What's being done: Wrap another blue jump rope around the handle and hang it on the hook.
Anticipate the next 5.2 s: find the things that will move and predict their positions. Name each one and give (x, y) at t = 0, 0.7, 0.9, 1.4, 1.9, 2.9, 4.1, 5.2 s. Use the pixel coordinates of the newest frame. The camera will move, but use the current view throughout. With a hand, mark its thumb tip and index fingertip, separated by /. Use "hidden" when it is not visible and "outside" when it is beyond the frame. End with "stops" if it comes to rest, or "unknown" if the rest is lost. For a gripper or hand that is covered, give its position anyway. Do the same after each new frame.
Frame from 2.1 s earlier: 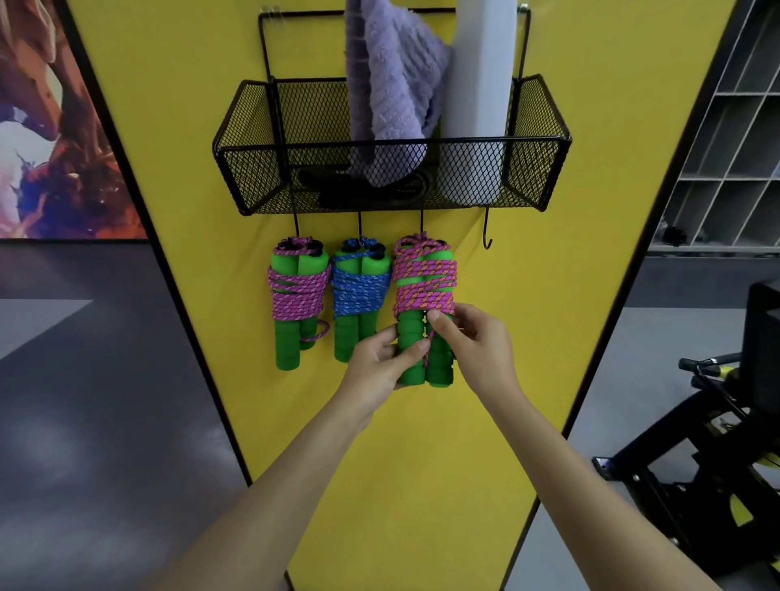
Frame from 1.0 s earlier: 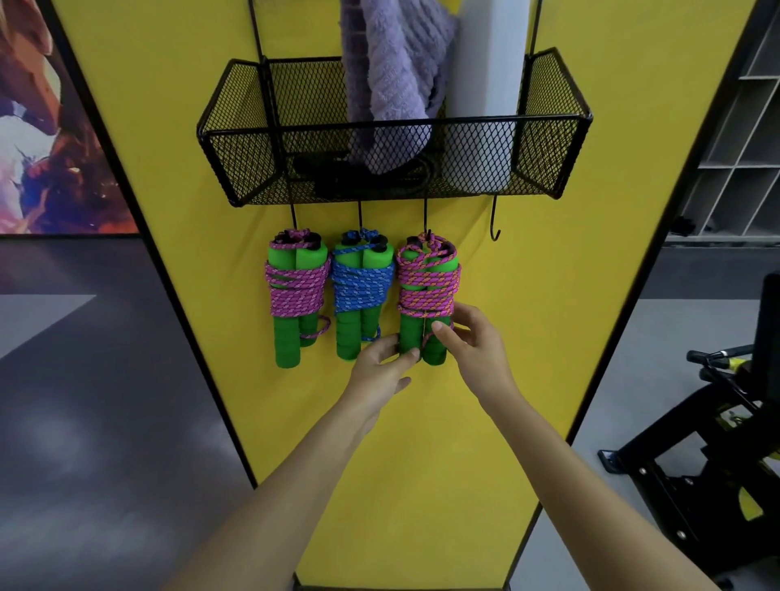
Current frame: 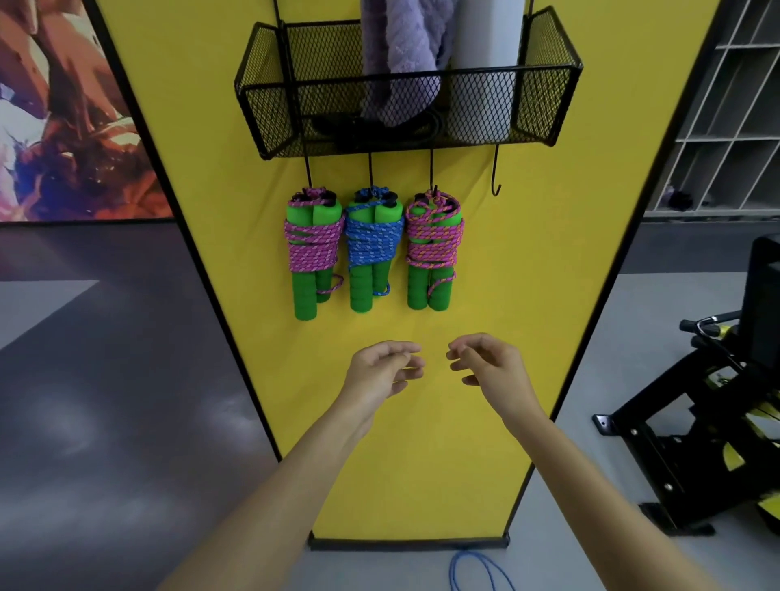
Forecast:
blue jump rope with green handles: (479, 573) (479, 573) (479, 573) (479, 573) (479, 573) outside outside outside
left hand: (406, 353)/(423, 349) (416, 469)/(431, 474) (409, 513)/(425, 517) outside outside outside outside outside
right hand: (463, 349)/(451, 352) (474, 472)/(463, 472) (465, 517)/(456, 518) outside outside outside outside outside

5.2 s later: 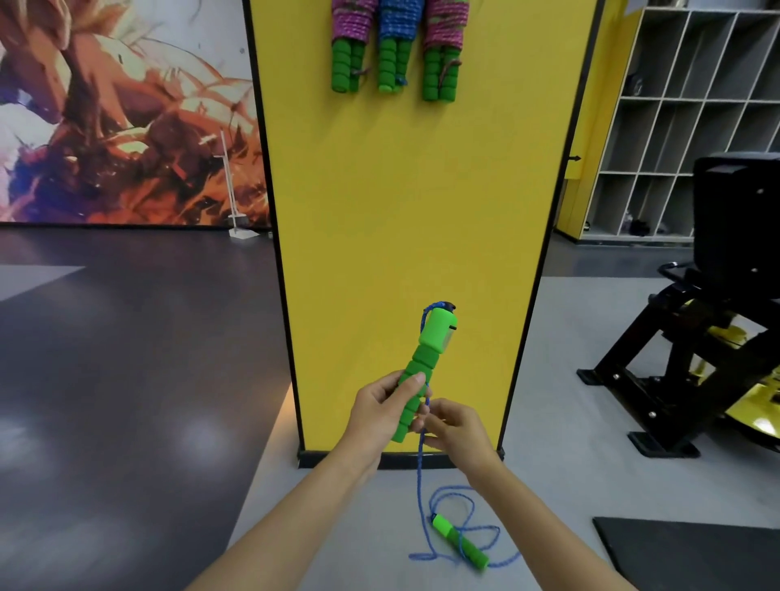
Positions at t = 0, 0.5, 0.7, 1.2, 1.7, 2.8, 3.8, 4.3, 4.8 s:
blue jump rope with green handles: (422, 375) (409, 379) (409, 383) (408, 395) (409, 402) (413, 398) (415, 403) (412, 402) (415, 396)
left hand: (423, 376)/(433, 386) (442, 400)/(426, 388) (442, 408)/(434, 406) (442, 414)/(434, 429) (442, 423)/(427, 445) (442, 415)/(432, 430) (444, 422)/(436, 434) (443, 424)/(441, 430) (445, 418)/(439, 434)
right hand: (417, 413)/(413, 421) (427, 370)/(419, 376) (429, 348)/(426, 354) (432, 278)/(432, 280) (436, 301)/(430, 309) (431, 349)/(435, 358) (434, 365)/(430, 378) (427, 391)/(429, 403) (440, 313)/(441, 323)

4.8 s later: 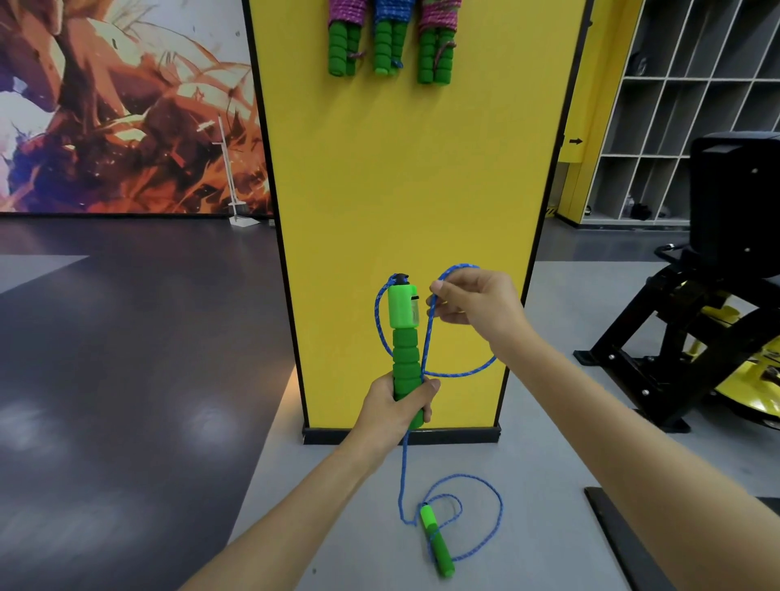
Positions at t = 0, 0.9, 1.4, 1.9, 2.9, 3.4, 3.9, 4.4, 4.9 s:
blue jump rope with green handles: (407, 356) (411, 367) (406, 366) (403, 356) (410, 372) (402, 367) (403, 369) (405, 366) (402, 377)
left hand: (438, 381)/(431, 395) (439, 391)/(431, 405) (435, 391)/(432, 401) (432, 381)/(427, 396) (439, 400)/(431, 424) (429, 396)/(429, 403) (433, 396)/(431, 408) (436, 391)/(428, 417) (432, 403)/(422, 436)
right hand: (433, 285)/(434, 294) (423, 344)/(419, 353) (420, 368)/(418, 378) (419, 317)/(419, 323) (435, 273)/(436, 269) (415, 376)/(408, 384) (418, 367)/(415, 377) (430, 298)/(428, 305) (447, 225)/(443, 232)

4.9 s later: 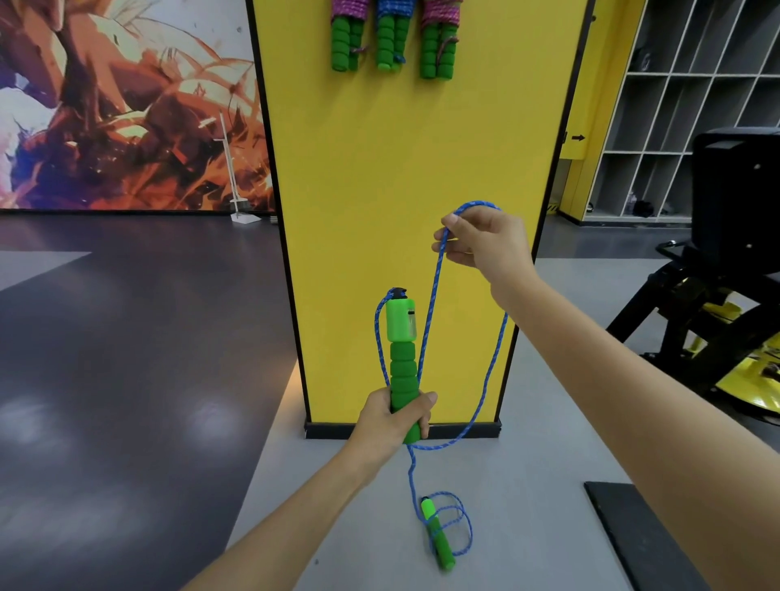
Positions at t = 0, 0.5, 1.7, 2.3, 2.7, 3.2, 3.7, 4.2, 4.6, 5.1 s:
left hand: (433, 394)/(424, 426) (434, 391)/(426, 410) (441, 405)/(430, 434) (431, 404)/(425, 428) (421, 401)/(417, 420) (426, 401)/(420, 422) (434, 402)/(425, 428) (432, 406)/(425, 430) (432, 397)/(428, 417) (433, 400)/(430, 418)
right hand: (449, 218)/(445, 225) (420, 327)/(409, 334) (452, 253)/(449, 257) (438, 305)/(417, 312) (424, 356)/(404, 379) (418, 329)/(417, 333) (443, 237)/(442, 243) (437, 286)/(433, 284) (419, 377)/(409, 379) (425, 360)/(425, 363)

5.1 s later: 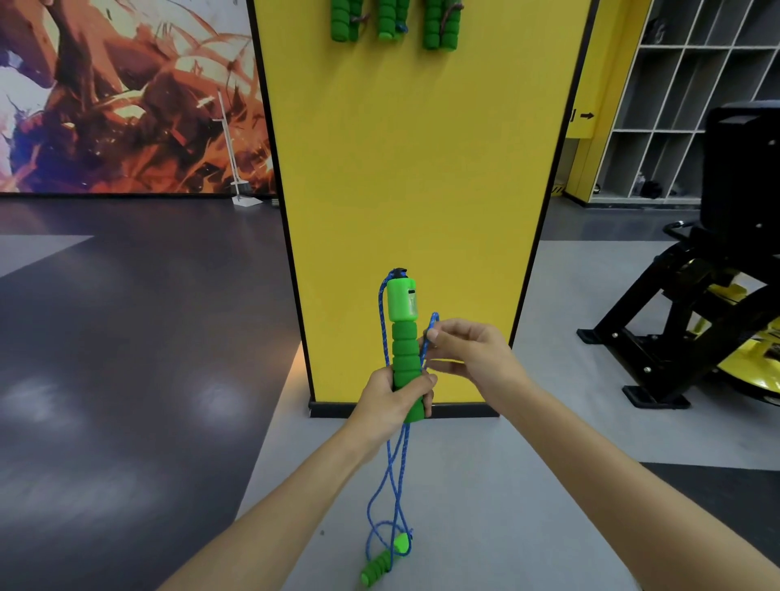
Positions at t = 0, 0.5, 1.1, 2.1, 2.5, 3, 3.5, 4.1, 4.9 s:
blue jump rope with green handles: (407, 349) (409, 351) (412, 354) (407, 347) (407, 355) (409, 374) (409, 364) (416, 356) (407, 361)
left hand: (435, 375)/(431, 392) (435, 378)/(430, 402) (438, 381)/(433, 409) (434, 376)/(428, 394) (434, 384)/(430, 407) (436, 402)/(430, 422) (431, 396)/(429, 411) (443, 384)/(441, 397) (435, 390)/(430, 407)
right hand: (427, 336)/(426, 339) (446, 238)/(445, 244) (447, 249)/(437, 260) (425, 318)/(422, 328) (437, 254)/(436, 263) (459, 173)/(454, 183) (428, 282)/(424, 276) (426, 363)/(420, 382) (439, 234)/(433, 241)

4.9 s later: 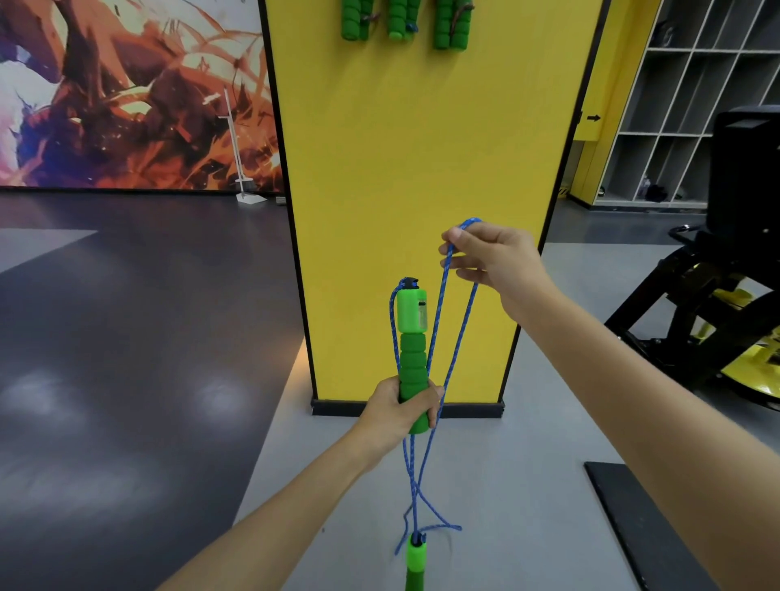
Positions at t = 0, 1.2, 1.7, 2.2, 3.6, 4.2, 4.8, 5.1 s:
blue jump rope with green handles: (414, 359) (423, 359) (421, 374) (417, 377) (425, 393) (436, 386) (420, 387) (412, 374)
left hand: (442, 389)/(436, 406) (451, 388)/(446, 402) (446, 404)/(443, 421) (445, 406)/(440, 420) (436, 397)/(443, 391) (451, 422)/(456, 423) (432, 452)/(423, 447) (424, 434)/(414, 429)
right hand: (449, 233)/(443, 240) (435, 369)/(433, 375) (454, 273)/(455, 278) (477, 182)/(475, 185) (453, 356)/(442, 360) (425, 341)/(430, 335) (495, 314)/(447, 320) (447, 344)/(430, 364)

